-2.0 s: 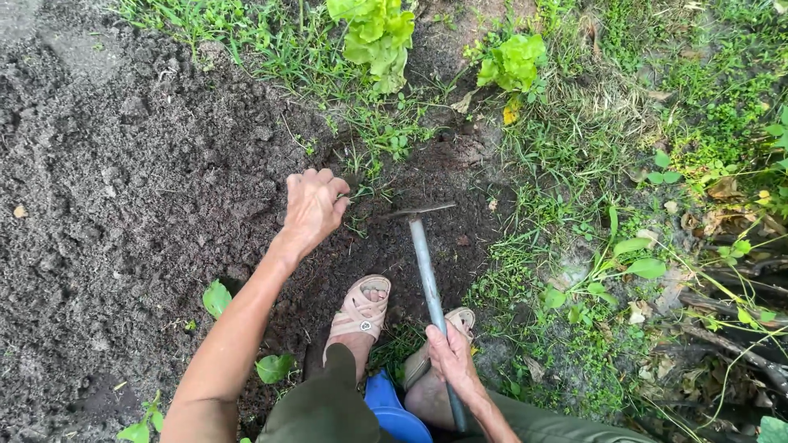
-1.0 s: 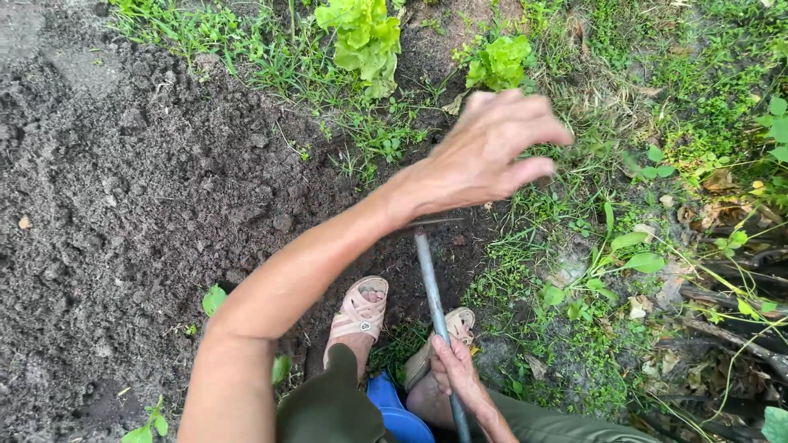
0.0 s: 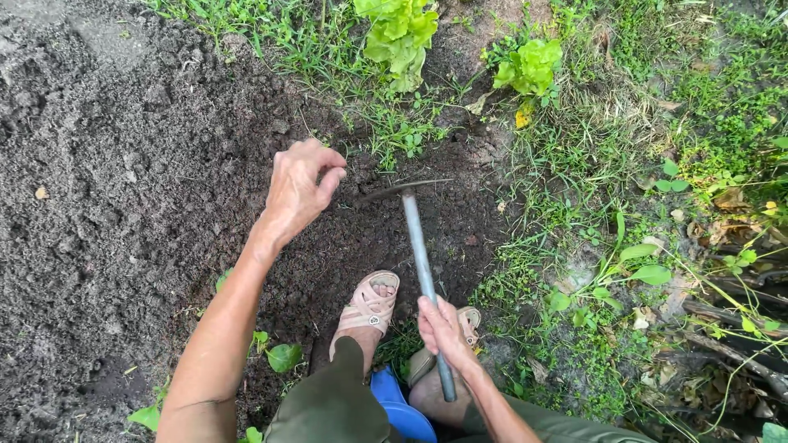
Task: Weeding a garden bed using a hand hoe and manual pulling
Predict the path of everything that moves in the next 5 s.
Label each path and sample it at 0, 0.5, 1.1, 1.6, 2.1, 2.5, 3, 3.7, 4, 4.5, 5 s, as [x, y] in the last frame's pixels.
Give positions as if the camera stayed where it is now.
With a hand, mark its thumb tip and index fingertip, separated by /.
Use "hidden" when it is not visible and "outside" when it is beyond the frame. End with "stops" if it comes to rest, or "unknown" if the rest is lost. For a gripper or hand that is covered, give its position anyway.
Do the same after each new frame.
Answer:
hand hoe with gray metal handle: [421, 261] [406, 242] [372, 249] [424, 294] [297, 228] [282, 221] [312, 250] [292, 239] [313, 247] [315, 251] [313, 257]
left hand: [341, 170]/[341, 168] [330, 166]/[333, 164] [325, 170]/[326, 166] [291, 167]/[298, 164] [165, 164]/[162, 155] [137, 168]/[129, 161] [154, 175]/[150, 167] [151, 186]/[149, 176] [123, 209]/[123, 201] [157, 200]/[156, 193] [175, 194]/[176, 188]
right hand: [420, 300]/[422, 315] [405, 277]/[407, 296] [375, 281]/[380, 300] [442, 319]/[440, 350] [329, 254]/[347, 282] [302, 242]/[311, 272] [338, 277]/[344, 304] [309, 260]/[322, 281] [328, 273]/[342, 293] [331, 278]/[338, 301] [330, 277]/[338, 300]

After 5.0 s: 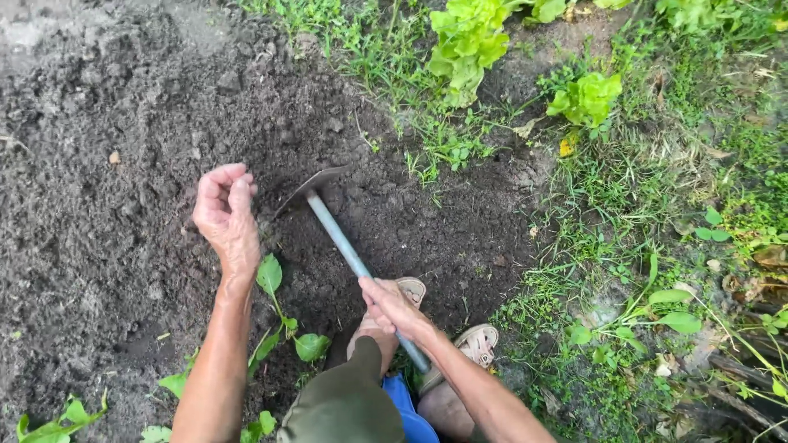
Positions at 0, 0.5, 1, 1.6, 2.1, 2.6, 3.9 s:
hand hoe with gray metal handle: [348, 253] [350, 254] [370, 276] [317, 234] [358, 272] [338, 279] [371, 286]
left hand: [240, 175]/[241, 169] [241, 175]/[242, 168] [232, 189]/[233, 182] [189, 188]/[190, 180] [205, 191]/[205, 184] [211, 193]/[211, 186] [209, 201]/[207, 194]
right hand: [362, 276]/[367, 299] [363, 273]/[368, 298] [384, 296]/[390, 325] [332, 251]/[341, 280] [376, 293]/[383, 320] [361, 305]/[372, 321] [389, 309]/[390, 340]

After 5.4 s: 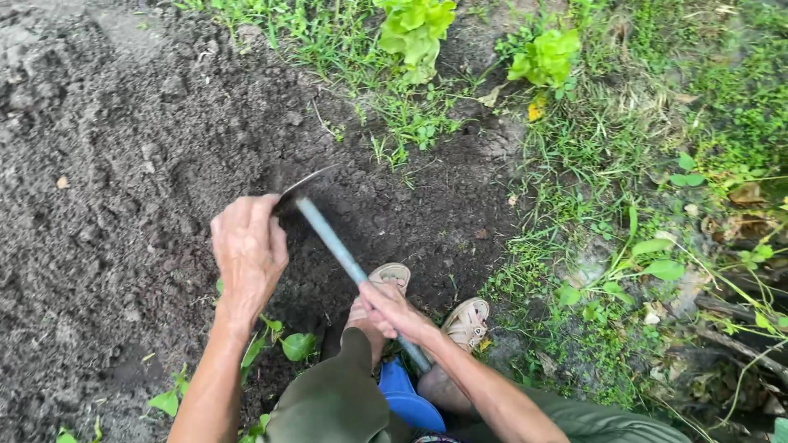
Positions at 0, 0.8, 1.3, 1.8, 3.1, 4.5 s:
hand hoe with gray metal handle: [343, 257] [486, 266] [461, 272] [437, 187] [403, 243] [477, 259]
left hand: [276, 224]/[277, 206] [379, 148]/[381, 155] [497, 144]/[493, 144] [354, 112]/[348, 121] [319, 143]/[329, 138] [282, 163]/[293, 157]
right hand: [363, 284]/[367, 308] [481, 294]/[467, 314] [457, 299]/[450, 318] [435, 227]/[440, 241] [410, 275]/[409, 295] [474, 292]/[469, 315]

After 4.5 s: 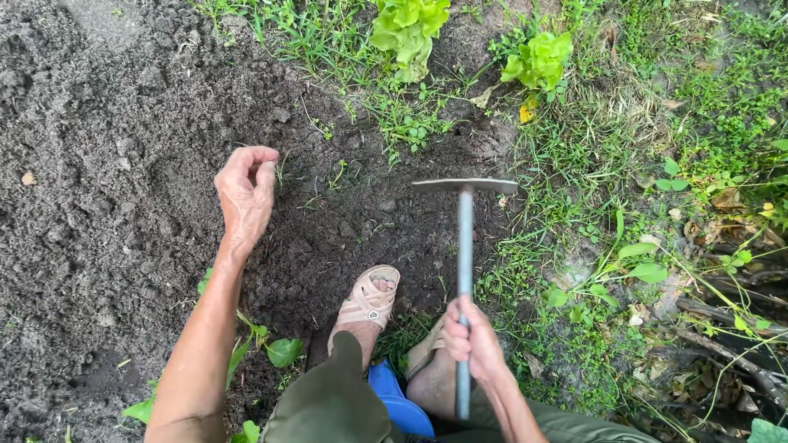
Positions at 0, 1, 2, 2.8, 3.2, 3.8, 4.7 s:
hand hoe with gray metal handle: [465, 265] [406, 298] [389, 255] [363, 203] [404, 206] [392, 220] [388, 253]
left hand: [265, 165]/[276, 158] [242, 179]/[248, 171] [203, 181]/[206, 170] [237, 194]/[245, 187] [283, 184]/[288, 174] [227, 160]/[251, 170] [256, 184]/[268, 180]
right hand: [461, 298]/[456, 321] [422, 320]/[423, 345] [402, 276]/[405, 299] [377, 226]/[375, 254] [411, 228]/[403, 252] [400, 257]/[396, 280] [396, 287]/[394, 311]

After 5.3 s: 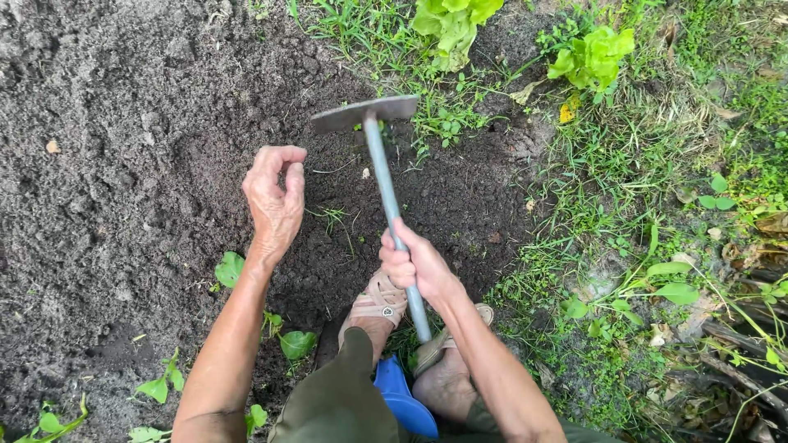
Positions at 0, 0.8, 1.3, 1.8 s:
hand hoe with gray metal handle: [389, 199] [478, 306] [522, 285] [533, 251]
left hand: [290, 164]/[302, 158] [315, 180]/[326, 174] [358, 188]/[366, 182] [395, 192]/[404, 191]
right hand: [397, 225]/[393, 250] [489, 337]/[491, 357] [518, 318]/[509, 336] [546, 284]/[566, 290]

